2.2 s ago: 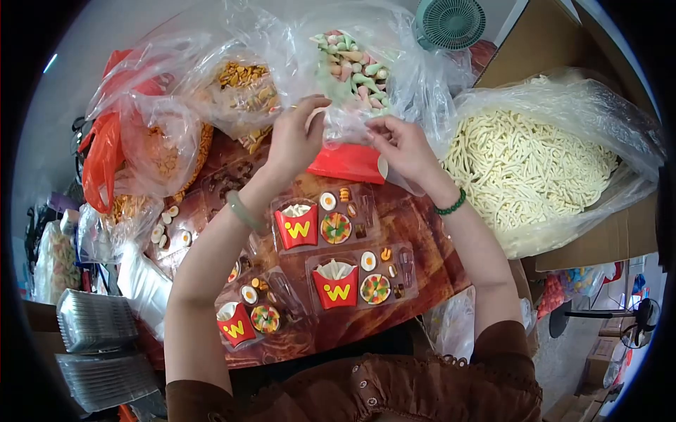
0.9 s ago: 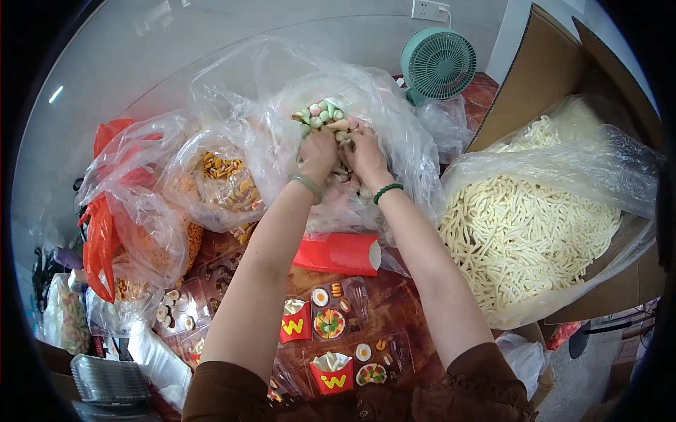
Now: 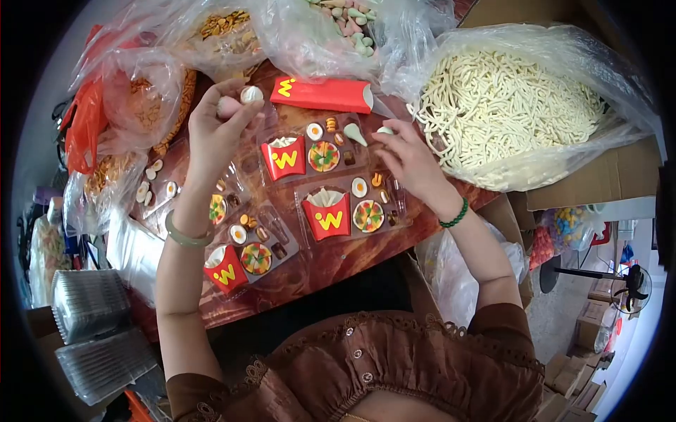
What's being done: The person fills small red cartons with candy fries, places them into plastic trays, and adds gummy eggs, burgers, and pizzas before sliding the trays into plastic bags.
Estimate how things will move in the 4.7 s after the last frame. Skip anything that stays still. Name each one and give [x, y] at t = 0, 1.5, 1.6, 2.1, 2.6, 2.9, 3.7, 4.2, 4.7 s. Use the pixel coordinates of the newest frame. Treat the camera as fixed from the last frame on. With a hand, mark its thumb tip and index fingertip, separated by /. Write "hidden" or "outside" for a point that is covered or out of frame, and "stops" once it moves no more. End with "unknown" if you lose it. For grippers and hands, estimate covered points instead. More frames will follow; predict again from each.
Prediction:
green ice cream cone candy: [386, 131] [393, 199] stops
cream ice cream cone candy: [251, 96] [226, 173] stops
pink ice cream cone candy: [228, 107] [277, 226] [274, 225] stops
clear plastic tray lid: hidden hidden hidden hidden [59, 297] [59, 297] [56, 311] hidden [165, 288]
left hand: [255, 100]/[248, 86] [272, 224]/[260, 217] [276, 231]/[264, 224] [223, 278]/[212, 271] [91, 335]/[78, 333] [91, 329]/[78, 328] [88, 327]/[72, 331] [78, 352]/[70, 360] [158, 303]/[162, 296]
right hand: [383, 154]/[377, 137] [374, 171]/[366, 151] [371, 132]/[365, 114] [349, 144]/[350, 137] [69, 336]/[64, 323] [70, 333]/[67, 310] [73, 322]/[70, 313] [55, 339]/[52, 332] [184, 283]/[167, 239]

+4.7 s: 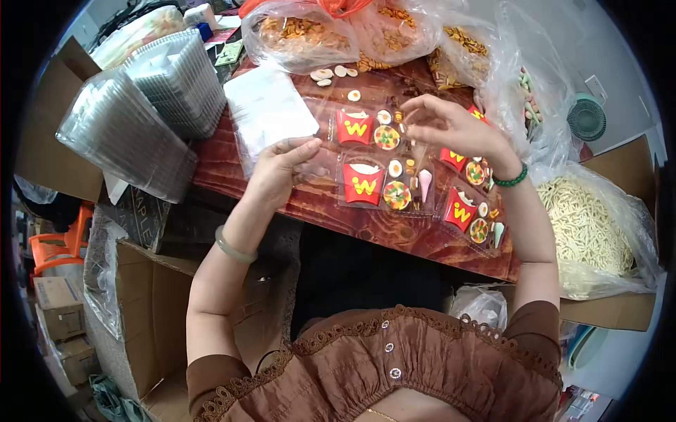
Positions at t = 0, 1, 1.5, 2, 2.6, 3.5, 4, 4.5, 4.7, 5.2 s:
clear tray of candy with red fries carton: [388, 186] [388, 186] [388, 186] [388, 186] [388, 186] [388, 186] [388, 186] [382, 196] [373, 201] [354, 192]
pink ice cream cone candy: [425, 183] hidden hidden hidden hidden hidden hidden [422, 175] [416, 175] [401, 176]
clear plastic tray lid: [364, 137] [386, 178] [382, 183] [383, 186] [383, 186] [391, 183] [393, 189] [381, 195] [371, 200] [358, 189]
small clear self-seal bag: [269, 114] [269, 114] [275, 117] [273, 118] [276, 118] [276, 120] stops
left hand: [315, 144]/[318, 144] [287, 157]/[286, 152] [286, 154]/[280, 151] [278, 137]/[277, 141] [274, 146]/[274, 141] [297, 163]/[291, 154] [301, 165]/[291, 160] [308, 170]/[293, 160] [310, 170]/[296, 161] [299, 165]/[297, 165]
right hand: [409, 149]/[406, 115] [400, 208]/[377, 161] [397, 206]/[381, 157] [315, 124]/[294, 112] [357, 186]/[346, 128] [392, 214]/[381, 161] [414, 211]/[384, 166] [387, 226]/[361, 181] [376, 229]/[352, 181] [357, 217]/[335, 173]

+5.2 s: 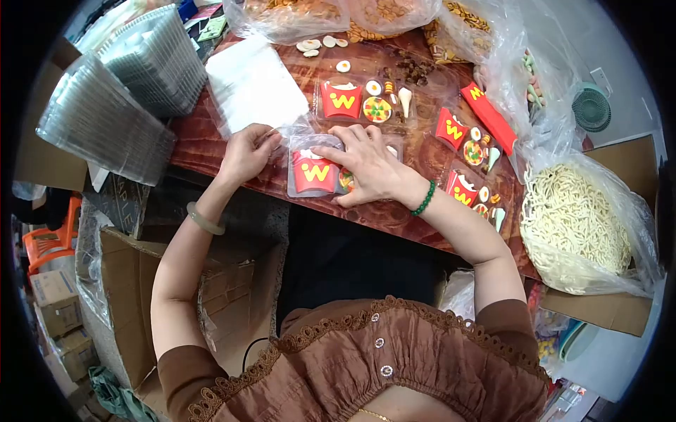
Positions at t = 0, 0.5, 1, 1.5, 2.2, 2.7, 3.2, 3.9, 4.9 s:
clear tray of candy with red fries carton: [341, 169] [335, 170] [328, 165] [317, 155] [315, 162] [350, 209] [365, 239] stops
pink ice cream cone candy: [392, 152] [388, 157] hidden hidden [349, 193] [360, 200] [371, 208] [381, 207] [379, 212]
clear plastic tray lid: [341, 166] [333, 170] [326, 167] [316, 157] [313, 165] [370, 254] [374, 252] [366, 240] [367, 244]
small clear self-seal bag: [261, 97] [260, 101] [258, 106] [258, 102] [302, 155] [359, 209] [368, 232] [364, 226] [363, 230]
left hand: [280, 140]/[278, 140] [288, 149]/[288, 143] [276, 170]/[276, 164] [281, 167]/[282, 155] [324, 169]/[330, 145] [392, 213]/[409, 180] [344, 165]/[356, 166] [350, 162]/[358, 160] [355, 180]/[359, 170]
right hand: [342, 196]/[317, 148] [331, 195]/[320, 135] [317, 188]/[324, 133] [301, 174]/[323, 124] [362, 205]/[349, 176] [397, 173]/[406, 149] [405, 173]/[401, 178] [360, 160]/[362, 156] [368, 175]/[366, 167]

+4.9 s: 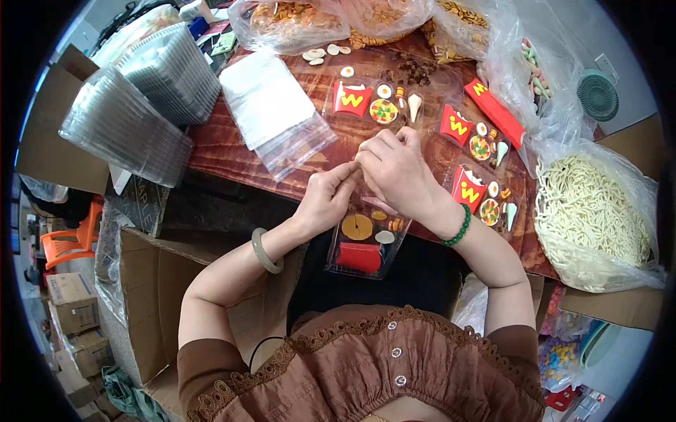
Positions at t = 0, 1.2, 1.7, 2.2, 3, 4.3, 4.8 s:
clear tray of candy with red fries carton: [364, 232] [367, 234] [366, 233] [365, 233] [362, 234] [353, 241] [356, 247]
pink ice cream cone candy: [380, 205] [383, 208] [381, 205] hidden hidden [362, 208] [370, 218]
clear plastic tray lid: [364, 232] [367, 234] [366, 233] [365, 233] [362, 234] [353, 241] [356, 247]
small clear self-seal bag: [365, 223] [368, 225] [367, 223] [366, 225] [363, 226] [353, 239] [356, 245]
left hand: [356, 175]/[361, 166] [353, 180]/[361, 165] [354, 186]/[361, 171] [356, 180]/[359, 171] [347, 173]/[350, 165] [319, 218]/[317, 221] [318, 214]/[329, 173]
right hand: [368, 169]/[365, 161] [370, 176]/[365, 164] [373, 165]/[372, 155] [369, 179]/[363, 167] [361, 174]/[360, 164] [390, 212]/[392, 211] [397, 225]/[404, 226]

